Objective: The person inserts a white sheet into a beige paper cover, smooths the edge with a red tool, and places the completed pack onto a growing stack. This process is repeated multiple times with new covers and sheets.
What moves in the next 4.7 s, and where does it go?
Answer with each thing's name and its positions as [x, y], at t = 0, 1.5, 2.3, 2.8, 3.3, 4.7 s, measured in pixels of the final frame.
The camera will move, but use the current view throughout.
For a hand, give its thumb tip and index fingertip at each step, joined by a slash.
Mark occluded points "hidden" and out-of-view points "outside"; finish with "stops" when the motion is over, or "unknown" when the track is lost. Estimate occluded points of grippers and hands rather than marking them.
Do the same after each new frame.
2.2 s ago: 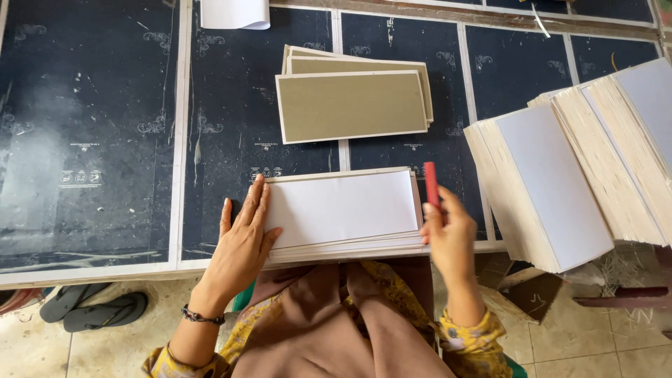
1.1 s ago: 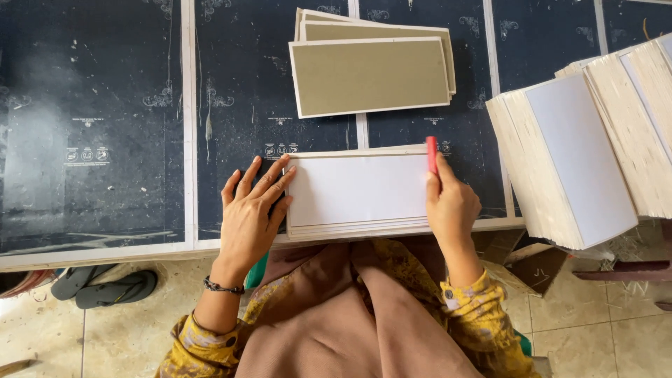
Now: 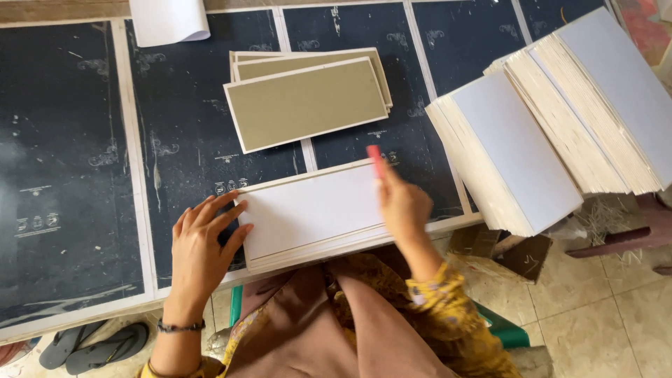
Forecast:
red stick tool: [377, 165] [427, 189] [424, 198] [419, 202] [428, 208] [421, 207]
beige cover with gold front: [307, 104] [310, 87] [315, 214] [307, 220] stops
white paper sheet: hidden hidden [1, 199] [1, 199] [66, 197] [323, 203]
left hand: [251, 227]/[246, 206] [219, 92]/[228, 102] [285, 268]/[263, 227] [183, 213]/[162, 191] [84, 203]/[38, 190] [249, 240]/[244, 240]
right hand: [381, 184]/[379, 157] [430, 178]/[430, 163] [406, 190]/[405, 183] [398, 190]/[402, 183] [410, 200]/[406, 195] [397, 204]/[403, 203]

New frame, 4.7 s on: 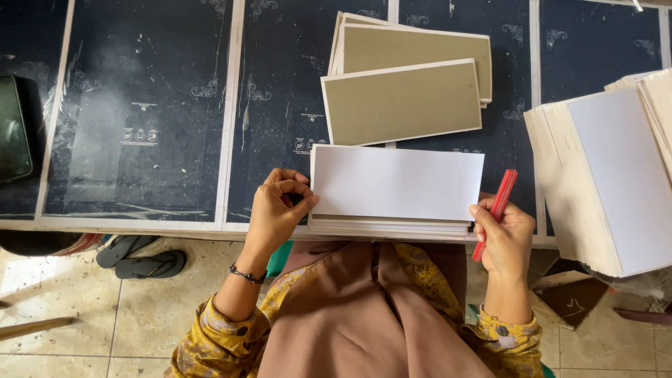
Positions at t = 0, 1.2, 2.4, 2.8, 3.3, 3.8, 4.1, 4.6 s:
red stick tool: [495, 214] [490, 217] [358, 178] [390, 179] [434, 164] [462, 170] [313, 204] [377, 187]
white paper sheet: [397, 184] [383, 192] [389, 191] stops
left hand: [315, 200]/[310, 200] [311, 208]/[305, 208] [319, 212]/[320, 169] [320, 210]/[321, 170] [320, 210]/[319, 169] [320, 207]/[316, 166] stops
right hand: [468, 205]/[476, 205] [461, 214]/[469, 219] [367, 203]/[357, 171] [392, 206]/[393, 168] [432, 185]/[438, 157] [459, 187]/[467, 169] [328, 226]/[321, 205] [382, 213]/[380, 177]

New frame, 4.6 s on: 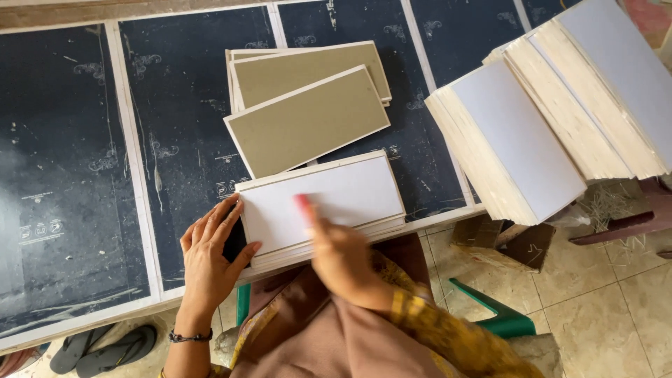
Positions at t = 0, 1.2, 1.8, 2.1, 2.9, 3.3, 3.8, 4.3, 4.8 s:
red stick tool: [306, 208] [444, 189] [413, 196] [421, 200] [421, 224] [432, 212] [417, 194] [420, 192] [427, 191]
stack of lined covers: [320, 214] [320, 214] [323, 209] [324, 206] [330, 206] [330, 209] [328, 192] [328, 199] [324, 198]
beige cover with gold front: [320, 207] [320, 207] [317, 187] [321, 182] hidden hidden hidden hidden hidden
beige cover with white border: [308, 122] [293, 138] [330, 230] [330, 229] [333, 209] [333, 214] [329, 201] stops
white paper sheet: [320, 206] [320, 206] [318, 186] [321, 181] hidden hidden hidden hidden hidden
left hand: [261, 247]/[241, 203] [222, 155]/[212, 151] [265, 231]/[238, 215] [265, 236]/[249, 204] [267, 223]/[239, 177] [261, 232]/[253, 218] [248, 222]/[246, 219] [257, 218]/[247, 232] [246, 211]/[245, 211]
right hand: [320, 230]/[304, 198] [438, 172]/[429, 171] [387, 196]/[398, 187] [391, 195]/[405, 183] [402, 211]/[438, 177] [403, 209]/[416, 185] [393, 202]/[414, 202] [396, 188]/[402, 180] [409, 183]/[409, 172]

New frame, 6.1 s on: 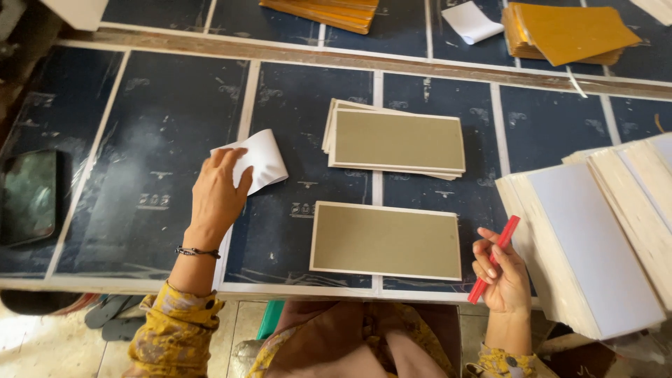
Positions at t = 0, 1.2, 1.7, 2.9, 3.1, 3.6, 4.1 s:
red stick tool: [495, 258] [449, 264] [411, 313] [487, 272] [485, 274] stops
white paper sheet: [255, 162] [379, 230] [460, 288] [394, 241] [393, 242] [384, 245] [381, 244]
left hand: [249, 170]/[244, 152] [380, 236]/[364, 223] [424, 291]/[418, 256] [321, 246]/[316, 248] [320, 244]/[315, 246] [318, 249]/[311, 247] [315, 247]/[312, 247]
right hand: [494, 249]/[482, 231] [427, 255]/[431, 248] [418, 258]/[422, 260] [463, 264]/[472, 264] [461, 264]/[469, 263] [458, 264]/[466, 264] [455, 268]/[462, 271]

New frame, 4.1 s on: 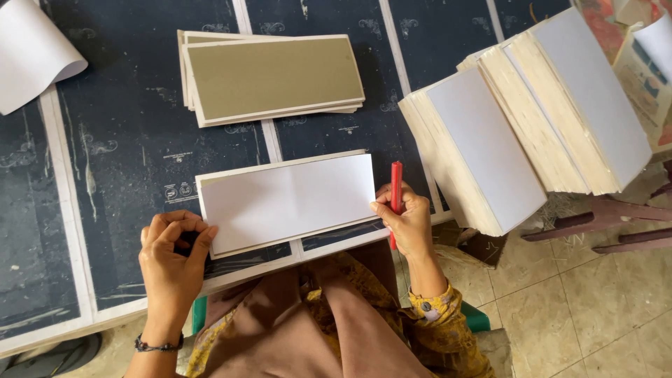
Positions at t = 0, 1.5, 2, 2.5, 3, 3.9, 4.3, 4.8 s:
red stick tool: [395, 203] [229, 208] [229, 188] [287, 171] [367, 202] [392, 188] stops
beige cover with white border: [275, 78] [275, 78] [275, 78] [275, 78] [275, 78] [280, 81] [280, 84] [285, 51]
left hand: [210, 230]/[206, 230] [227, 239]/[211, 192] [229, 240]/[207, 192] [218, 233]/[211, 194] [236, 243]/[213, 194] [234, 133]/[230, 108] [224, 134]/[222, 107] [193, 75]/[200, 64]
right hand: [370, 206]/[377, 207] [244, 230]/[231, 208] [237, 210]/[230, 181] [292, 194]/[288, 165] [368, 218]/[371, 196] [391, 172]/[391, 157] [393, 172]/[393, 157] [397, 171]/[398, 157]

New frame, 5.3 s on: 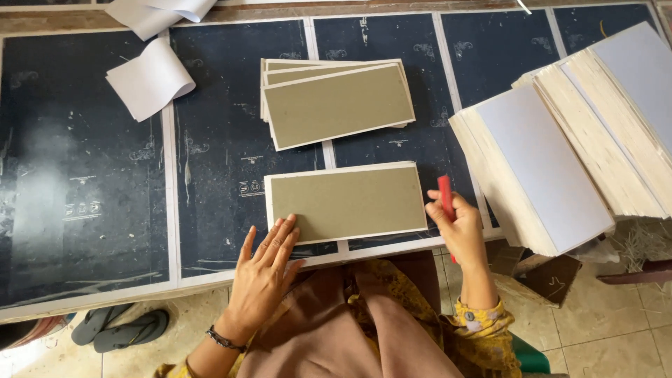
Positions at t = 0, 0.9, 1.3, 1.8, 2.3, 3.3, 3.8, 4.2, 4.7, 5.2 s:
red stick tool: [447, 210] [443, 216] [403, 224] [385, 232] [382, 198] [444, 220] [443, 219] [443, 223] [437, 209] [383, 182]
beige cover with white border: [348, 205] [343, 205] [343, 205] [343, 205] [343, 205] [343, 205] [343, 205] [343, 205] [343, 205] [304, 203]
white paper sheet: [150, 79] [152, 51] [291, 170] [338, 215] [388, 255] [344, 202] [336, 206] [337, 208] [338, 206] [304, 203]
left hand: [304, 259]/[298, 228] [180, 80]/[166, 65] [280, 183]/[257, 165] [331, 236]/[309, 224] [339, 236]/[333, 234] [271, 226]/[266, 230] [268, 229]/[265, 229] [266, 230]/[263, 230] [384, 248]/[383, 209] [291, 219]/[271, 180]
right hand: [428, 205]/[429, 202] [427, 201]/[427, 194] [377, 213]/[377, 206] [365, 220]/[368, 218] [381, 225]/[384, 228] [422, 213]/[428, 210] [418, 218]/[423, 220] [418, 220]/[423, 220] [417, 221]/[416, 210] [380, 198]/[381, 172]

